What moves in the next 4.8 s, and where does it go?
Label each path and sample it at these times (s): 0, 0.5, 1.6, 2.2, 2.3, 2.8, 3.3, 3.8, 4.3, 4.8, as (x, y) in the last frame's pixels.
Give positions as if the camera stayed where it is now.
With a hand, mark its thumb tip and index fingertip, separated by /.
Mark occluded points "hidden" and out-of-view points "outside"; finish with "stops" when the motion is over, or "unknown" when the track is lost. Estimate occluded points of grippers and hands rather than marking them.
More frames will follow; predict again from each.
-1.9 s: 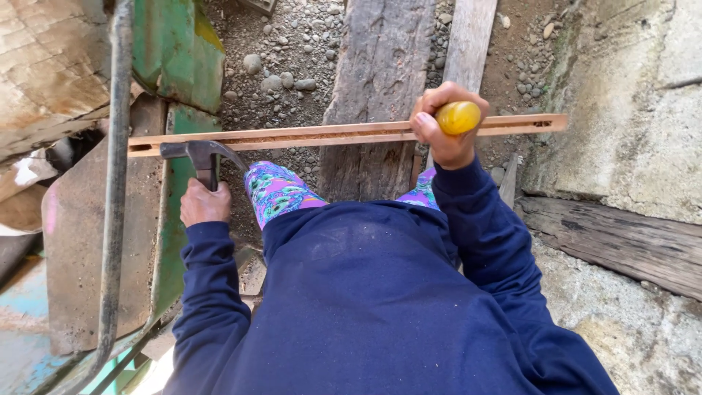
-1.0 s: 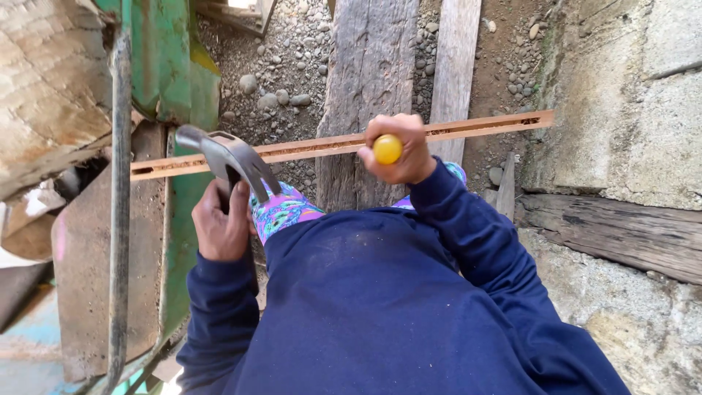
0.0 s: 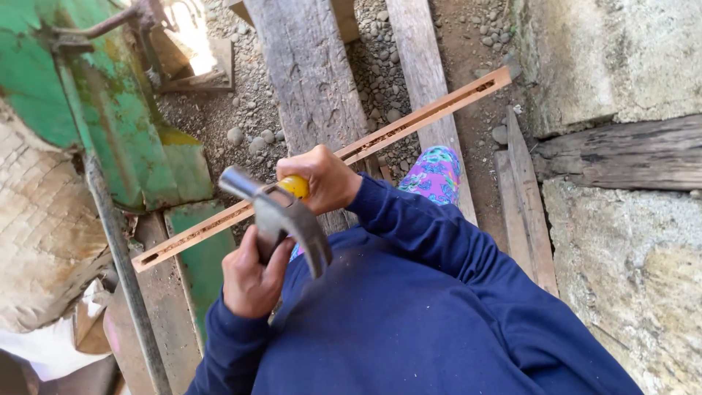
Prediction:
claw hammer: (272, 222) (254, 223) (223, 230) (224, 227) (224, 227) (225, 228) (229, 234) (229, 237) stops
yellow-handled chisel: (298, 184) (284, 191) (266, 195) (261, 195) (262, 197) (259, 192) (360, 92) (413, 112) (399, 117) (348, 156)
left hand: (290, 236)/(274, 232) (269, 242)/(260, 235) (240, 234)/(232, 248) (241, 231)/(231, 249) (241, 230)/(231, 249) (242, 231)/(233, 250) (246, 237)/(237, 256) (245, 239)/(235, 258) (243, 240)/(233, 258) (245, 245)/(236, 262)
right hand: (279, 203)/(287, 185) (265, 210)/(277, 187) (257, 208)/(262, 190) (256, 210)/(259, 193) (259, 211)/(261, 194) (257, 209)/(261, 191) (334, 91)/(330, 97) (397, 108)/(400, 105) (378, 114)/(383, 114) (344, 163)/(329, 142)

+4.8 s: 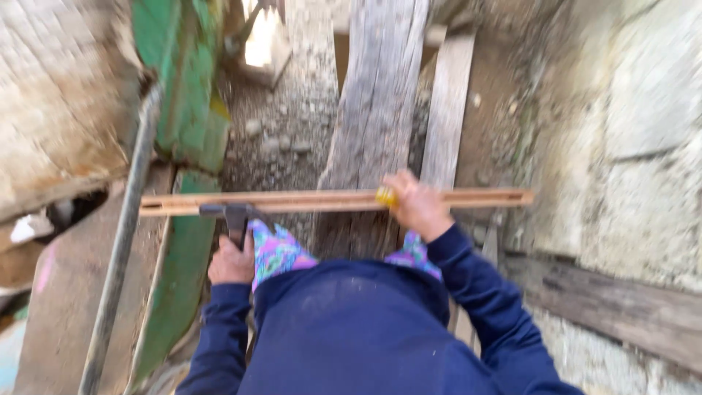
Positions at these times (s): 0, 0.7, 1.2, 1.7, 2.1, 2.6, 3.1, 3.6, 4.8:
claw hammer: (235, 221) (233, 221) (231, 223) (226, 217) (226, 216) (225, 216) (236, 219) (351, 179) (367, 176)
yellow-handled chisel: (395, 200) (381, 181) (455, 134) (459, 146) (450, 146) (445, 149) (397, 158) (378, 153) (387, 148)
long grooved wooden strip: (338, 201) (330, 181) (327, 185) (330, 168) stops
left hand: (251, 233)/(230, 245) (246, 230)/(228, 244) (246, 234)/(228, 248) (241, 226)/(222, 243) (242, 225)/(222, 242) (242, 225)/(222, 242) (256, 233)/(246, 250) (355, 214)/(337, 197) (373, 212)/(354, 201)
right hand: (388, 204)/(385, 181) (383, 185)/(377, 168) (426, 122)/(435, 121) (444, 125)/(450, 132) (432, 128)/(439, 132) (425, 133)/(433, 136) (370, 145)/(382, 152) (346, 161)/(363, 149) (359, 146)/(373, 140)

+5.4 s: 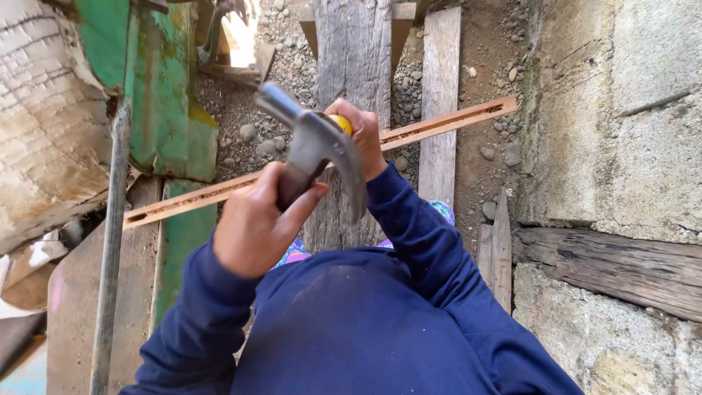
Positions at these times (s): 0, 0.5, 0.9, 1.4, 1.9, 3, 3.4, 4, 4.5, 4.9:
claw hammer: (309, 154) (317, 152) (237, 152) (215, 177) (199, 200) (236, 185) stops
yellow-handled chisel: (341, 125) (338, 122) (329, 131) (319, 140) (316, 142) (313, 148) (279, 168) (322, 132) (269, 185) (272, 170)
long grooved wooden strip: (322, 160) (322, 160) (322, 160) (322, 160) (322, 160) (322, 160) (322, 160) (322, 160) (322, 160) (341, 157)
left hand: (320, 193)/(294, 184) (328, 190)/(307, 180) (271, 185)/(262, 187) (263, 183)/(247, 175) (254, 203)/(246, 205) (260, 193)/(259, 204) (255, 198)/(237, 210) stops
right hand: (312, 126)/(325, 120) (313, 126)/(327, 118) (309, 129)/(320, 124) (295, 138)/(315, 131) (295, 143)/(312, 132) (295, 152)/(309, 138) (263, 175)/(278, 158) (307, 137)/(311, 134) (269, 193)/(268, 179) (270, 175)/(268, 161)

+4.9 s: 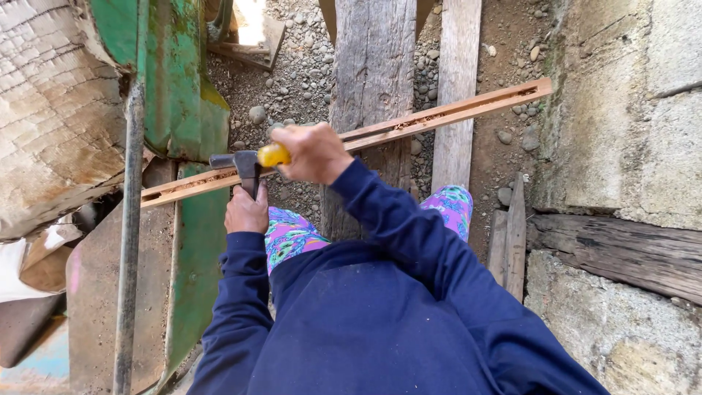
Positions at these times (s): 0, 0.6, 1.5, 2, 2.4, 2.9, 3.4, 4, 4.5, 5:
claw hammer: (248, 171) (245, 174) (234, 179) (294, 191) (197, 267) (156, 287) (176, 267) (153, 290) (165, 278) (231, 174)
yellow-handled chisel: (283, 154) (456, 88) (332, 159) (332, 164) (329, 154) (327, 153) (324, 147) (321, 147) (318, 146) (312, 145)
left hand: (264, 183)/(245, 197) (260, 185)/(242, 198) (250, 190)/(251, 204) (307, 216)/(293, 215) (262, 266)/(254, 252) (217, 275)/(224, 259) (227, 260)/(212, 244) (200, 244)/(201, 234) (215, 255)/(182, 229) (263, 188)/(257, 197)
right hand: (281, 159)/(279, 144) (425, 79)/(438, 82) (315, 159)/(324, 150) (306, 175)/(325, 157) (312, 157)/(324, 147) (307, 156)/(323, 146) (305, 150)/(321, 139) (300, 153)/(316, 139) (298, 152)/(317, 140) (297, 154)/(312, 137)

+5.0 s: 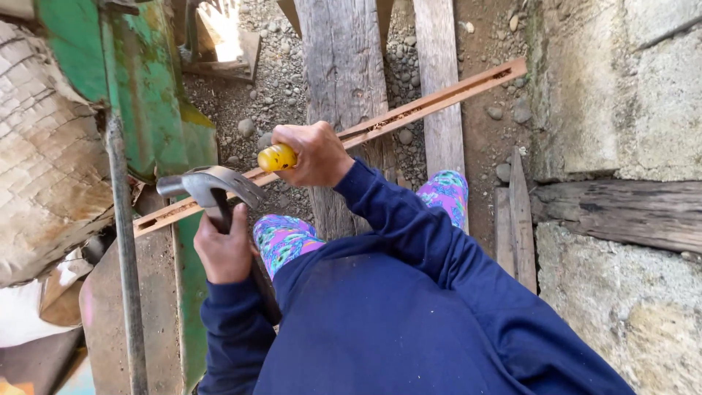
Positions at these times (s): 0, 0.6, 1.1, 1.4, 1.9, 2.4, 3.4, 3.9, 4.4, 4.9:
claw hammer: (212, 197) (228, 201) stops
yellow-handled chisel: (283, 157) (258, 185) (297, 131) (261, 183) (258, 182) (254, 181) (262, 186) (268, 185) stops
left hand: (245, 205)/(241, 215) (248, 209)/(231, 224) stops
right hand: (270, 168)/(281, 150) (258, 190)/(257, 178) (274, 133)/(287, 124) (259, 187)/(257, 171) (259, 178)/(258, 172) (252, 193)/(248, 170) (262, 195)/(254, 175) (268, 195)/(260, 175) (267, 192)/(263, 175) (266, 192)/(267, 175)

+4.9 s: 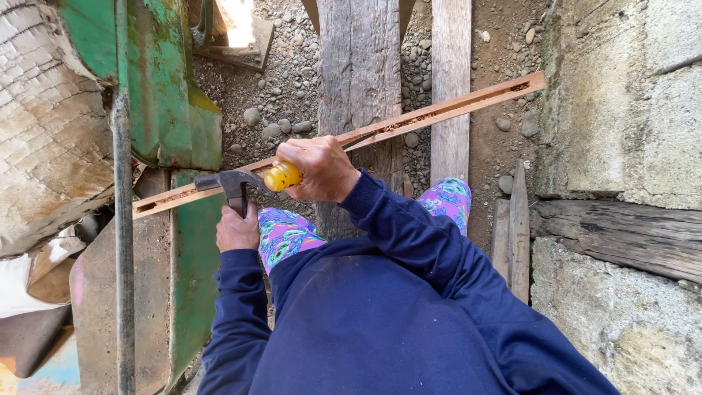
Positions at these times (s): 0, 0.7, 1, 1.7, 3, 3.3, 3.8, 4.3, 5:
claw hammer: (235, 190) (143, 276) (270, 205) (241, 204) (233, 202) stops
yellow-handled chisel: (290, 172) (314, 152) (308, 162) (308, 153) (282, 173) (283, 179) (287, 179) (290, 178) (292, 179)
left hand: (254, 200)/(234, 214) (196, 262)/(198, 241) (283, 228)/(272, 224) (257, 225)/(254, 231) (251, 208)/(240, 220) (251, 206)/(238, 216) stops
right hand: (281, 181)/(286, 163) (293, 153)/(308, 142) (296, 160)/(306, 146) (292, 161)/(305, 143) (280, 177)/(282, 164) (277, 185)/(277, 168) (281, 185)/(282, 169) (285, 184)/(287, 166) (287, 184)/(289, 167)

